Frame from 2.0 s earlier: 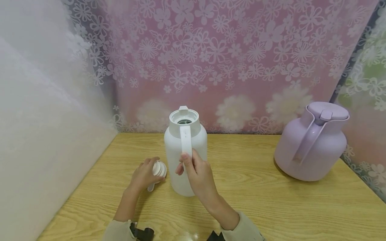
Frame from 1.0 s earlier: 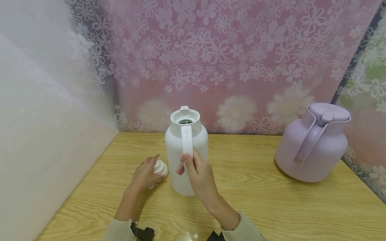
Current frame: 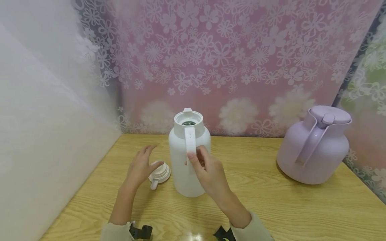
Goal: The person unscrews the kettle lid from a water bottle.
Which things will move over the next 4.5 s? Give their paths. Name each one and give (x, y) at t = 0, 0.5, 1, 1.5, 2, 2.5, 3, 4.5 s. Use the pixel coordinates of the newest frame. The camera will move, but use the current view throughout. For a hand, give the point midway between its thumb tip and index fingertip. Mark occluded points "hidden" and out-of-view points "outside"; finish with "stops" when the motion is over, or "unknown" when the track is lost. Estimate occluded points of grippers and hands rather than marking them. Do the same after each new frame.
left hand: (164, 153) (168, 141) (222, 138) (270, 148) (286, 141) (294, 138) (295, 138) (294, 143)
right hand: (194, 154) (239, 138) (311, 134) (361, 140) (348, 146) (343, 146) (340, 147) (340, 151)

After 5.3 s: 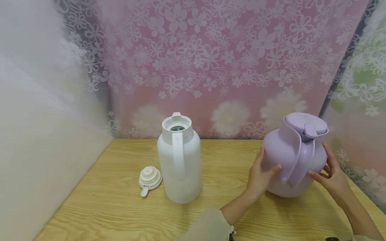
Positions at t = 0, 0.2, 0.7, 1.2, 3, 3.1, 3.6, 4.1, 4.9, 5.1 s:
purple kettle: (294, 159) (291, 160) (286, 164) (280, 167) (268, 167) stops
purple kettle lid: (306, 125) (303, 124) (296, 128) (292, 131) (278, 131) stops
left hand: (275, 155) (273, 157) (268, 163) (265, 168) (253, 166) (251, 164) (255, 138) (290, 132) (290, 138) (290, 138)
right hand: (319, 158) (317, 158) (313, 159) (310, 158) (297, 157) (299, 159) (307, 167) (288, 175) (287, 178) (287, 178)

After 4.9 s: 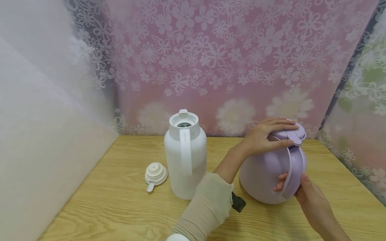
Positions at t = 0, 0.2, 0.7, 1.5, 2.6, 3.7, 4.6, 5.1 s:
left hand: (298, 136) (298, 136) (300, 135) (302, 135) (293, 132) (301, 131) (287, 130) (292, 132)

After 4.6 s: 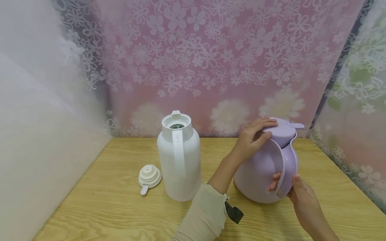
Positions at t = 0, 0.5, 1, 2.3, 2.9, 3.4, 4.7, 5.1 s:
left hand: (278, 130) (283, 131) (289, 132) (283, 131) (290, 132) (283, 129) (286, 132) (287, 133)

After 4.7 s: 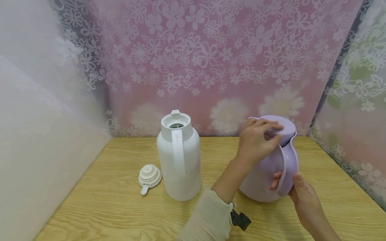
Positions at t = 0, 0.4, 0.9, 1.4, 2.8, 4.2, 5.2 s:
left hand: (286, 131) (287, 132) (274, 128) (281, 131) (270, 127) (279, 129) (280, 124)

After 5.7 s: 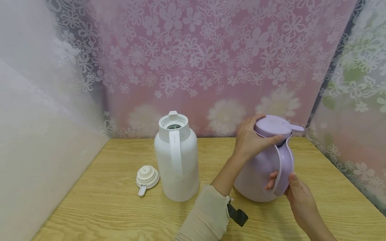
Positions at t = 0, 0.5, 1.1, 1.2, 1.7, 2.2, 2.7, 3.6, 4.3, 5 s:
purple kettle lid: (273, 127) (274, 120) (266, 116) (266, 116) (258, 114) (247, 129) (238, 148) (229, 166) (223, 173) (226, 178)
left hand: (277, 125) (277, 118) (270, 113) (269, 113) (261, 111) (249, 125) (238, 141) (228, 157) (223, 166) (227, 171)

